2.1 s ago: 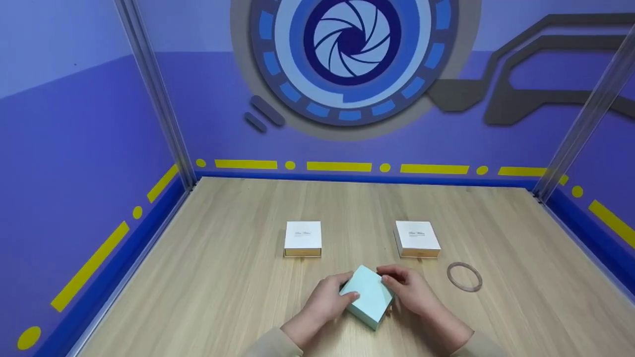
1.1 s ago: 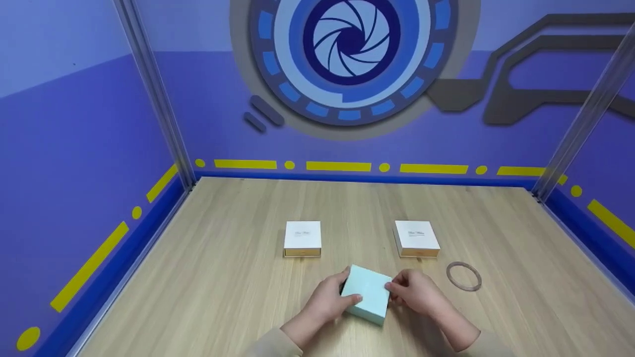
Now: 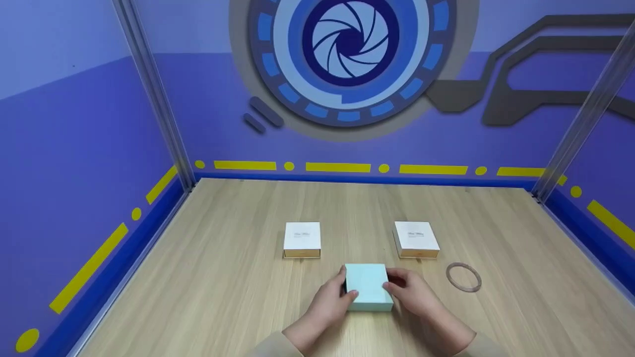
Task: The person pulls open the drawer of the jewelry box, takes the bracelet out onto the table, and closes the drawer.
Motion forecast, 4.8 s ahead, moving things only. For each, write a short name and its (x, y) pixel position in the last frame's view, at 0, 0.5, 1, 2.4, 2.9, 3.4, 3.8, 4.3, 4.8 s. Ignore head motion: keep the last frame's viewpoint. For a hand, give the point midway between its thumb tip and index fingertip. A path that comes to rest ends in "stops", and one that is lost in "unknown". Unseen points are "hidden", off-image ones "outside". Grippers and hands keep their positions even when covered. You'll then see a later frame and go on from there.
right hand: (386, 280) (386, 280) (386, 279) (391, 288) (392, 290) (392, 290) (394, 290) (397, 291) (399, 292)

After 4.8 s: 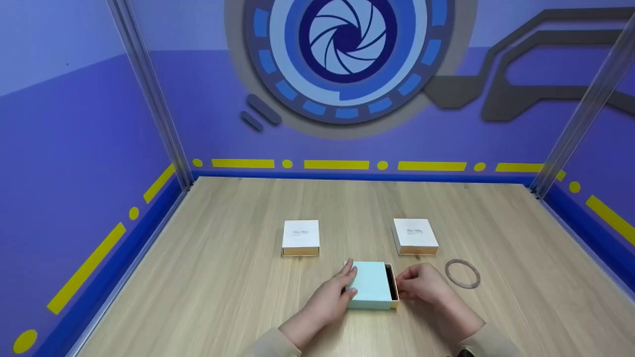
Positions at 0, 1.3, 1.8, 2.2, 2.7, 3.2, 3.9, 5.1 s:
right hand: (398, 289) (411, 289) (415, 289) (420, 290) (425, 290) (431, 290) (432, 289) (411, 270)

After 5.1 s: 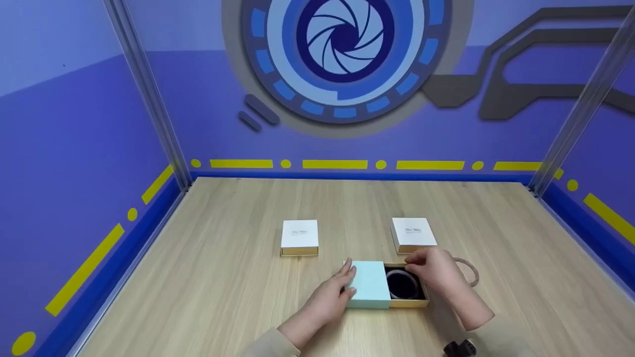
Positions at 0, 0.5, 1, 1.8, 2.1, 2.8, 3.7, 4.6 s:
translucent pinkish bangle bracelet: (402, 285) (402, 285) (401, 284) (400, 282) (400, 282) (402, 281) (413, 277) (445, 263)
right hand: (409, 269) (405, 274) (408, 276) (410, 275) (411, 276) (412, 276) (424, 272) (456, 263)

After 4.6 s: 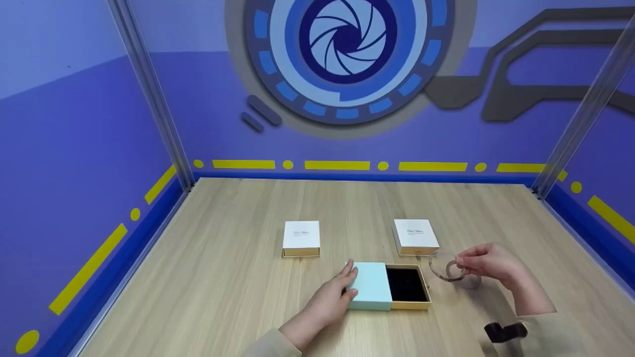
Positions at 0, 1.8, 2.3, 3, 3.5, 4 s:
translucent pinkish bangle bracelet: (447, 266) (495, 266) (495, 269) stops
right hand: (458, 265) (509, 269) unknown

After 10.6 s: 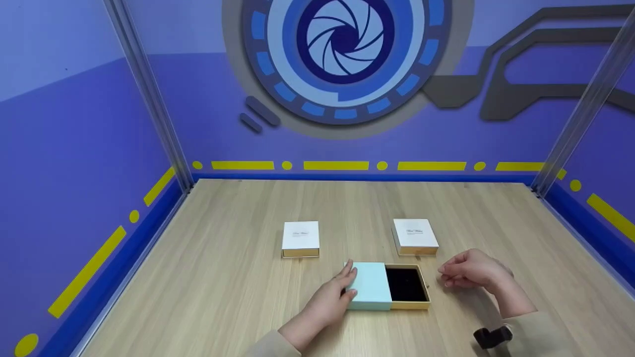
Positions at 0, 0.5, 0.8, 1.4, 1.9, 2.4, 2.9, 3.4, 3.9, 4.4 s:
right hand: (443, 276) (436, 279) (434, 280) (429, 283) (425, 283) (423, 284) stops

